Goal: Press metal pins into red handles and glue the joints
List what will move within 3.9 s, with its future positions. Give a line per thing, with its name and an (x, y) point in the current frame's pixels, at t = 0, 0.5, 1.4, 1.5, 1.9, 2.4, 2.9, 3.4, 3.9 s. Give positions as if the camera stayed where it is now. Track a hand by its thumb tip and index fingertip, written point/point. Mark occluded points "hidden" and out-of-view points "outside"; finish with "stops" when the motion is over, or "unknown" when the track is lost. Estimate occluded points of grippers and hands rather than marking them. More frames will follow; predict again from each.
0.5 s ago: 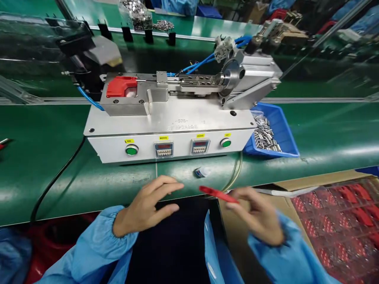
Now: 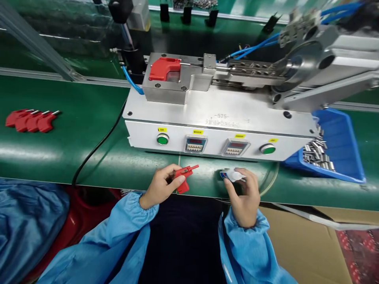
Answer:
white glue bottle: (231, 175) (217, 187) stops
right hand: (226, 177)/(234, 171) (207, 183)/(209, 182) (210, 178)/(210, 179) stops

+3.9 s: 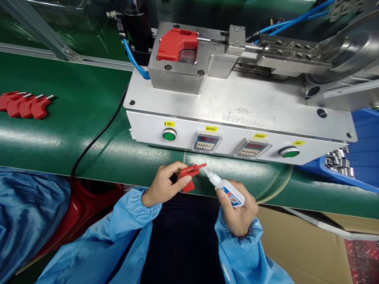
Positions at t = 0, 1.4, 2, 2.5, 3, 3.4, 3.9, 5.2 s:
red plastic handle: (175, 43) (175, 43) (175, 43) (175, 43) (175, 43) (175, 22) (219, 100) (227, 106)
red plastic handle: (189, 176) (186, 182) (196, 177) (197, 178) (196, 179) (194, 174) (194, 173) (193, 38)
white glue bottle: (230, 192) (237, 179) stops
metal pin: hidden hidden outside (221, 16) (226, 13) hidden hidden hidden
left hand: (192, 175)/(191, 174) (189, 180)/(187, 175) (199, 176)/(196, 176) (196, 179)/(196, 179) (196, 180)/(197, 176) (193, 174)/(198, 168) (194, 174)/(196, 171) (184, 41)/(179, 51)
right hand: (217, 183)/(217, 184) (352, 149)/(361, 153) unknown

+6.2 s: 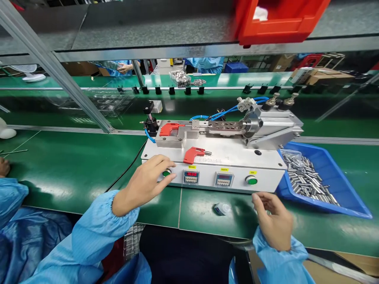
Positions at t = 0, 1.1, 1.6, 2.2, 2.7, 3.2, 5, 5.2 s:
red plastic handle: (193, 154) (137, 231) (138, 227) (134, 235) (175, 233) (167, 228) hidden hidden
left hand: (173, 171)/(175, 167) (162, 223)/(164, 224) (156, 214)/(154, 214) (154, 254)/(156, 248) (141, 246)/(148, 245) (157, 230)/(159, 226) unknown
right hand: (252, 192)/(252, 195) (228, 196)/(230, 197) unknown

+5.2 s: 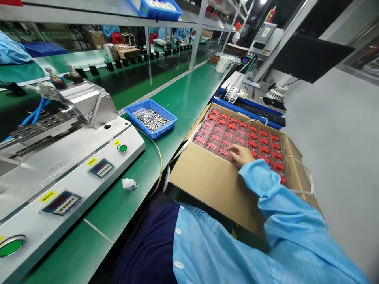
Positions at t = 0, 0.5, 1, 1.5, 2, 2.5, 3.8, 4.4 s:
red plastic handle: (238, 159) (235, 155) (142, 171) (78, 209) stops
white glue bottle: (129, 184) (129, 184) (129, 184) (129, 184) (140, 172) (134, 174) stops
right hand: (222, 153)/(223, 153) (234, 156)/(231, 151) (151, 179)/(154, 186) (123, 181)/(124, 171) (126, 177)/(128, 174) (118, 178)/(122, 179) stops

